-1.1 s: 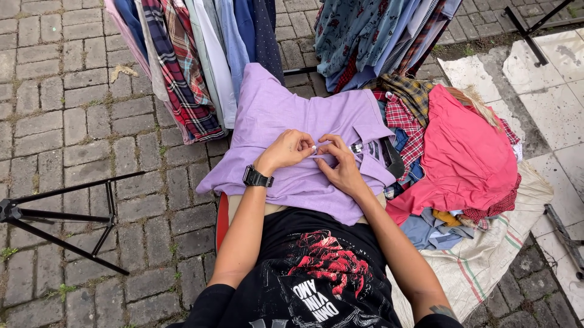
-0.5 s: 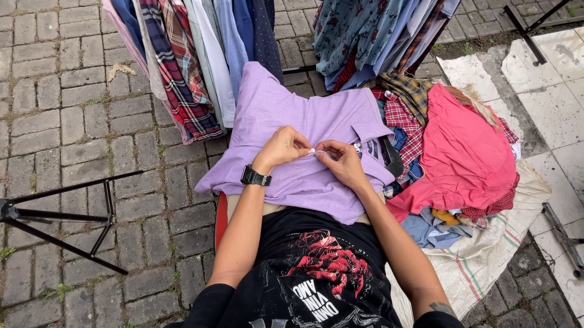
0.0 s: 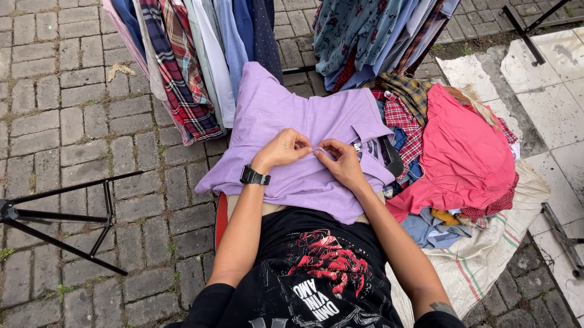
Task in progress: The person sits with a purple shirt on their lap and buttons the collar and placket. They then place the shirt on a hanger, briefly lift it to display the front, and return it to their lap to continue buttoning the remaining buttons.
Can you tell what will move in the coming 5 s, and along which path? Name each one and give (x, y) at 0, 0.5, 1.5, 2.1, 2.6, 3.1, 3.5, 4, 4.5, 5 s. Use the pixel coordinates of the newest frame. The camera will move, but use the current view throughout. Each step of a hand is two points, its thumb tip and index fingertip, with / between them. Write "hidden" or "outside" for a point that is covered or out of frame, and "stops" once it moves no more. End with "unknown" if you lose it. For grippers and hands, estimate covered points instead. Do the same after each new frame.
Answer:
left hand: (311, 151)/(313, 153) (312, 149)/(315, 143) (273, 162)/(274, 150) (272, 143)/(279, 146) (280, 156)/(275, 156) (274, 158)/(269, 133) (267, 161)/(275, 151) (276, 167)/(280, 161) (289, 155)/(287, 155) (294, 158)/(294, 156)
right hand: (316, 152)/(316, 146) (317, 152)/(318, 137) (292, 164)/(289, 154) (284, 162)/(283, 164) (281, 173)/(279, 176) (282, 173)/(278, 174) (286, 164)/(280, 161) (285, 166)/(281, 160) (295, 158)/(291, 154) (300, 156)/(300, 153)

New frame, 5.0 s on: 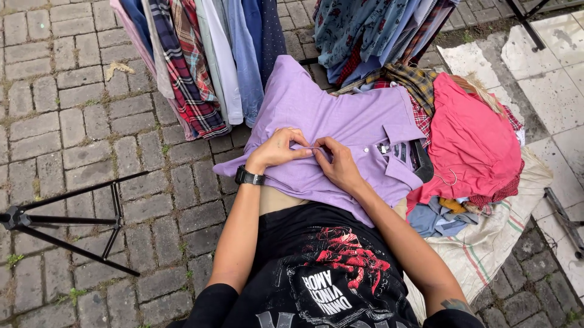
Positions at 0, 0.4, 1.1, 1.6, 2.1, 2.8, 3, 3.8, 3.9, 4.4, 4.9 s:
left hand: (310, 154)/(310, 151) (316, 150)/(317, 150) (318, 148)/(320, 147) (298, 161)/(293, 142) (277, 156)/(280, 146) (270, 182)/(270, 155) (276, 170)/(274, 163) (268, 170)/(268, 165) (266, 167)/(270, 160) (269, 159)/(273, 158) (268, 154)/(271, 155)
right hand: (315, 151)/(315, 148) (322, 151)/(323, 148) (326, 153)/(322, 147) (312, 150)/(307, 144) (302, 159)/(300, 148) (300, 165)/(301, 160) (298, 166)/(297, 150) (286, 157)/(284, 149) (285, 156)/(283, 148) (285, 159)/(282, 158) (279, 158)/(278, 153)

